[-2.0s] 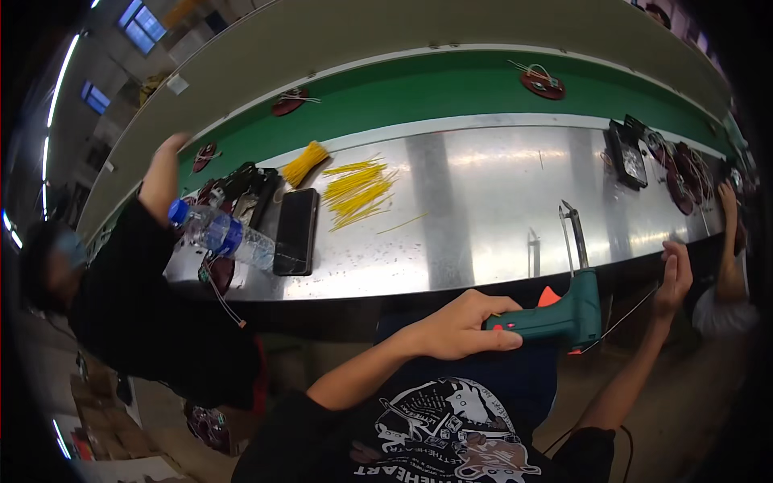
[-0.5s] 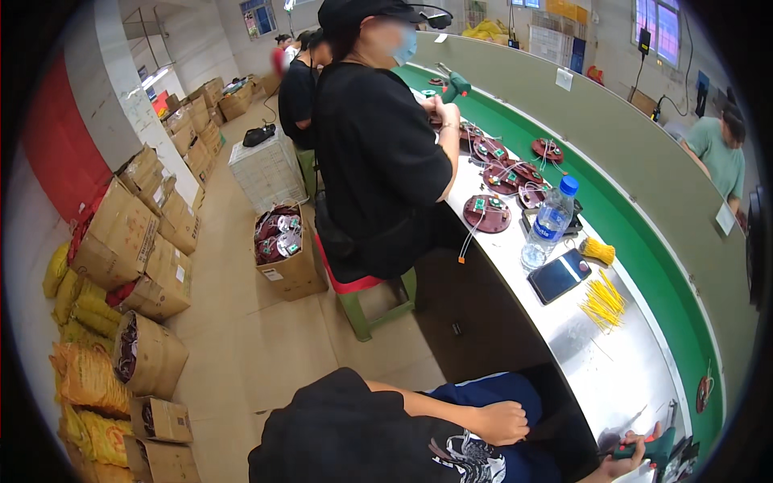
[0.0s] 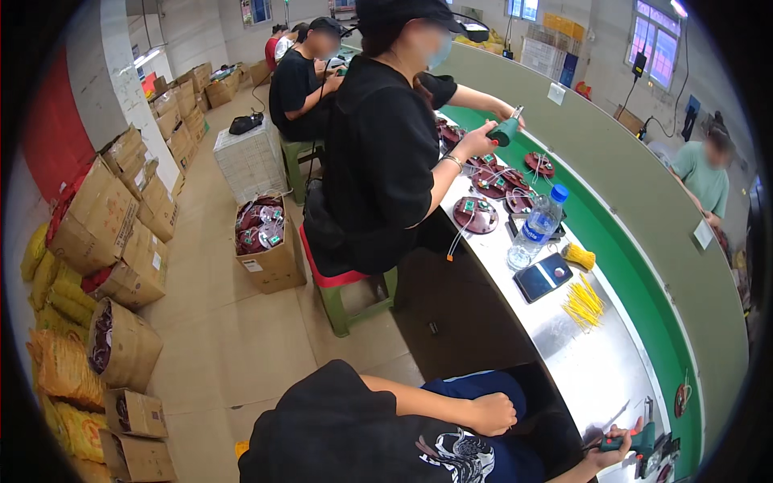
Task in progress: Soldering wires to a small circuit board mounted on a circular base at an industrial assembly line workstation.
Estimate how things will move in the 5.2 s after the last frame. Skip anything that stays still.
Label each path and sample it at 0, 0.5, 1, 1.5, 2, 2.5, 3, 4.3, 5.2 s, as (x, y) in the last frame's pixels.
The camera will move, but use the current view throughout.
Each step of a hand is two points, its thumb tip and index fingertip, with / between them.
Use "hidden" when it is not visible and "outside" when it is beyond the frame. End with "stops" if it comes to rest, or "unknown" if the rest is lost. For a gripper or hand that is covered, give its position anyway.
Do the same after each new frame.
green soldering gun: (641, 440) (642, 439) (642, 439) (641, 441) (641, 439) (636, 440) (639, 454) (641, 440) (663, 427)
right hand: (629, 432)/(640, 418) (632, 431)/(641, 418) (632, 432)/(642, 420) (632, 432)/(642, 421) (632, 431)/(641, 419) (623, 433)/(633, 423) (627, 446)/(637, 434) (631, 431)/(639, 420) (650, 428)/(661, 401)

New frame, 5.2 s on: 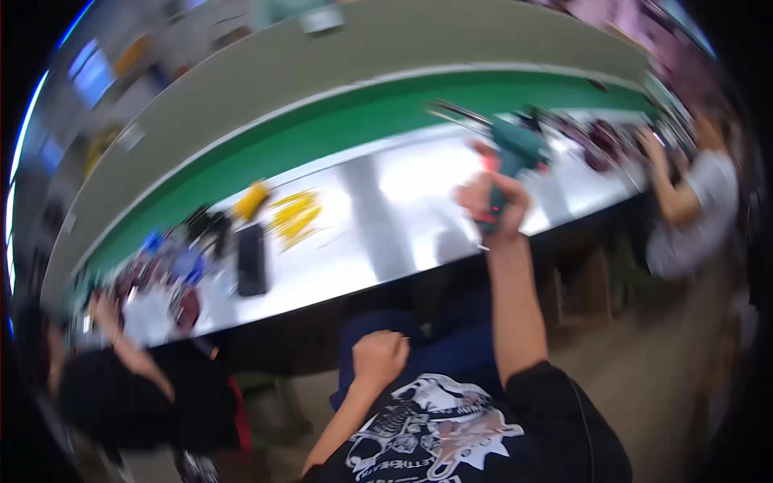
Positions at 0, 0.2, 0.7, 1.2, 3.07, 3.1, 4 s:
green soldering gun: (512, 147) (556, 153) (548, 183) (536, 181) stops
left hand: (404, 340)/(400, 343) (408, 342)/(403, 343) (420, 337)/(412, 339) (360, 247)/(331, 227) (358, 244)/(325, 228) (357, 243)/(325, 228) (352, 250)/(323, 235)
right hand: (499, 172)/(474, 140) (544, 179)/(510, 139) (531, 198)/(510, 170) (514, 196)/(502, 174) (512, 187)/(504, 168) (512, 187)/(503, 168) (515, 197)/(506, 175)

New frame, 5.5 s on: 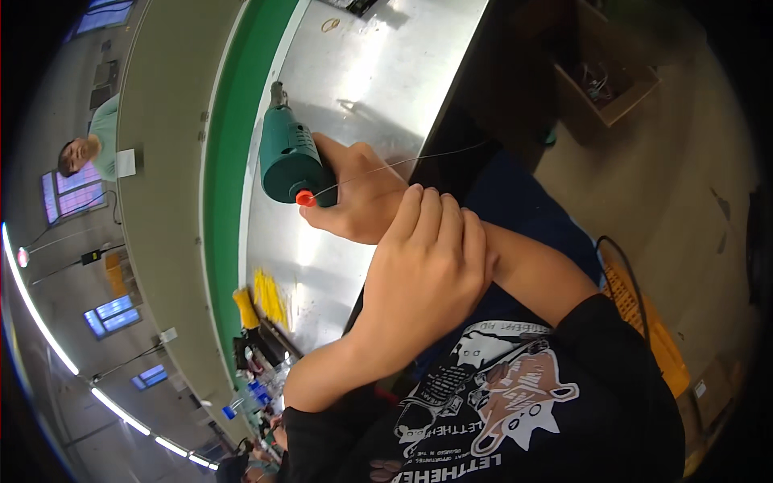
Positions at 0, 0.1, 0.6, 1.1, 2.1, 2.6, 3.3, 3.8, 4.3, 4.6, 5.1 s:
green soldering gun: (290, 159) (284, 160) (278, 187) (350, 142) (343, 66) (349, 70) (355, 119) (365, 128) (364, 119) (355, 120) (446, 137)
left hand: (491, 252)/(459, 214) (478, 273)/(442, 226) (483, 238)/(427, 202) (477, 309)/(457, 304) (477, 323)/(467, 322) (476, 316)/(470, 314) (469, 301)/(463, 306) (472, 270)/(472, 251) (455, 232)/(456, 225) (460, 261)/(471, 230) (489, 266)/(498, 216)
right hand: (304, 201)/(306, 167) (305, 208)/(306, 170) (304, 232)/(295, 178) (340, 200)/(317, 159) (341, 116)/(328, 85) (341, 122)/(331, 87) (349, 174)/(327, 131) (341, 185)/(328, 128) (350, 176)/(330, 118) (349, 182)/(323, 124) (428, 175)/(372, 109)

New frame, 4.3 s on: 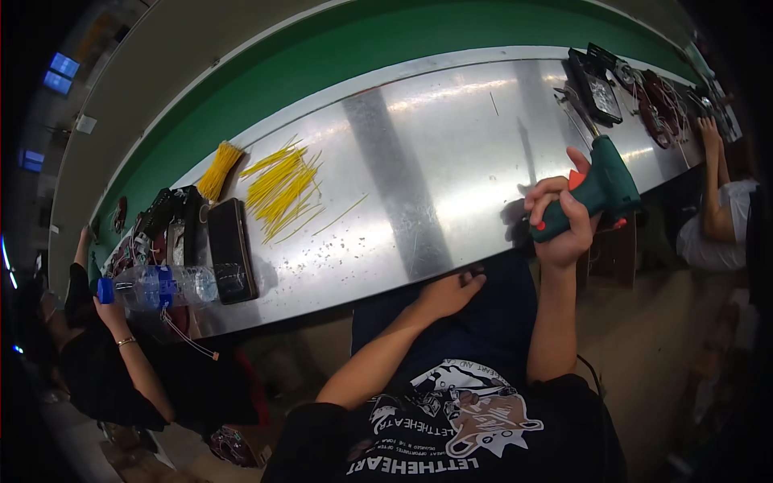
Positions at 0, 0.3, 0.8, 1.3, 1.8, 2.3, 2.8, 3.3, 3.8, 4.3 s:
green soldering gun: (603, 185) (597, 178) (663, 250) (664, 248) (655, 238) (646, 240) (641, 242) (650, 269) (632, 251) (597, 242)
left hand: (475, 275)/(473, 271) (514, 302)/(520, 285) (580, 315)/(589, 290) (592, 320)/(604, 273) (585, 328)/(583, 290) (576, 324)/(593, 272) (579, 295)/(587, 284) (581, 287)/(572, 294) (579, 311)/(590, 298) (517, 320)/(545, 287)
right hand: (561, 194)/(558, 145) (565, 198)/(558, 144) (643, 253)/(642, 205) (648, 241)/(647, 211) (636, 237)/(632, 198) (629, 238)/(618, 200) (637, 234)/(619, 201) (648, 257)/(638, 221) (642, 251)/(627, 222) (571, 272)/(567, 215)

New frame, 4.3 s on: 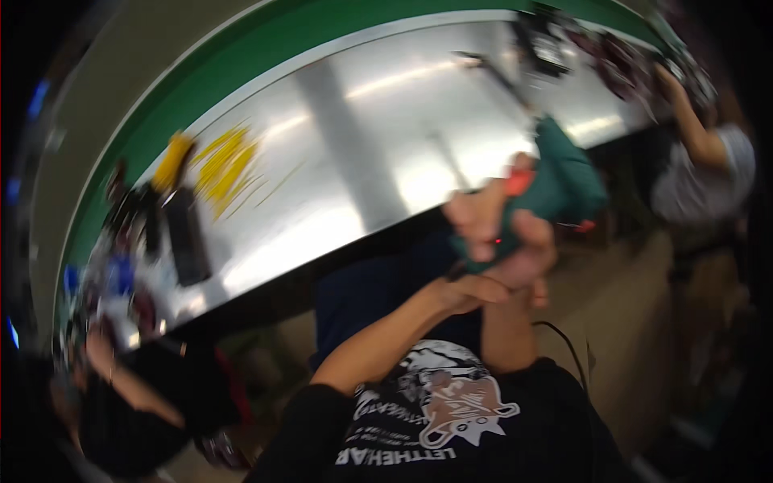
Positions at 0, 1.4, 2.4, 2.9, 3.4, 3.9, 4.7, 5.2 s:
green soldering gun: (556, 181) (565, 180) (503, 192) (586, 172) (589, 141) (576, 78) stops
maroon round base with circuit board: (117, 179) (117, 179) (117, 179) (117, 179) (117, 179) (177, 111) (364, 119) (363, 124)
left hand: (478, 276)/(509, 241) (528, 262)/(527, 256) (351, 175)/(346, 172) (178, 140)/(184, 139) (268, 154)/(259, 126) (182, 105)/(180, 95) (394, 134)/(396, 95) (244, 148)/(242, 147)
right hand: (528, 215)/(519, 155) (528, 205)/(528, 141) (483, 238)/(468, 186) (558, 204)/(541, 144) (562, 158)/(545, 120) (556, 86)/(540, 73) stops

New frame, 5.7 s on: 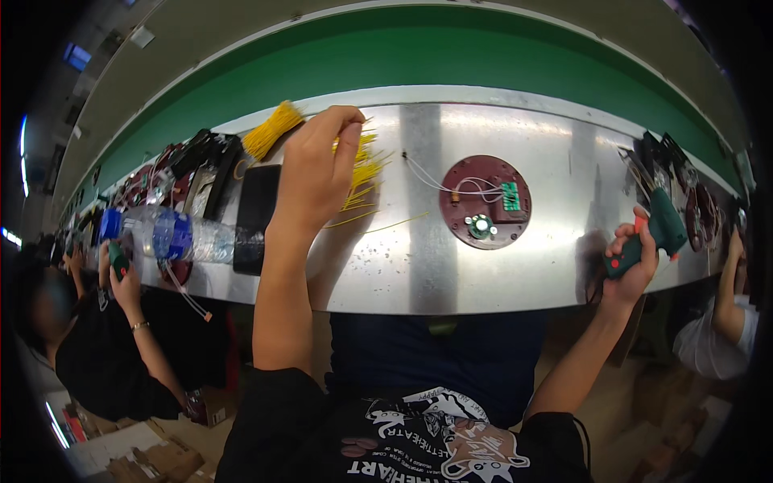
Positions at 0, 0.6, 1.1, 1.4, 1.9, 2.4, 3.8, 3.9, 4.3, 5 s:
green soldering gun: (663, 225) (617, 279) (609, 278) (610, 276) (612, 274) (624, 270) (625, 268) (624, 267) (621, 274) (604, 278)
short yellow wire: (364, 122) (490, 197) (491, 197) (491, 197) (490, 198) (491, 197) (477, 197) (477, 195) (469, 200) (482, 195)
left hand: (359, 130)/(359, 128) (475, 207)/(480, 198) (474, 205)/(479, 199) (475, 206)/(479, 198) (473, 206)/(479, 199) (473, 206)/(479, 196) (468, 203)/(470, 191) (466, 201)/(468, 189) (452, 172)/(460, 157) (470, 205)/(476, 197)
right hand: (647, 224)/(636, 206) (587, 298)/(585, 251) (581, 305)/(579, 268) (583, 303)/(578, 271) (585, 302)/(580, 270) (594, 299)/(593, 249) (597, 290)/(602, 240) (597, 289)/(602, 240) (591, 295)/(597, 243) (576, 304)/(575, 262)

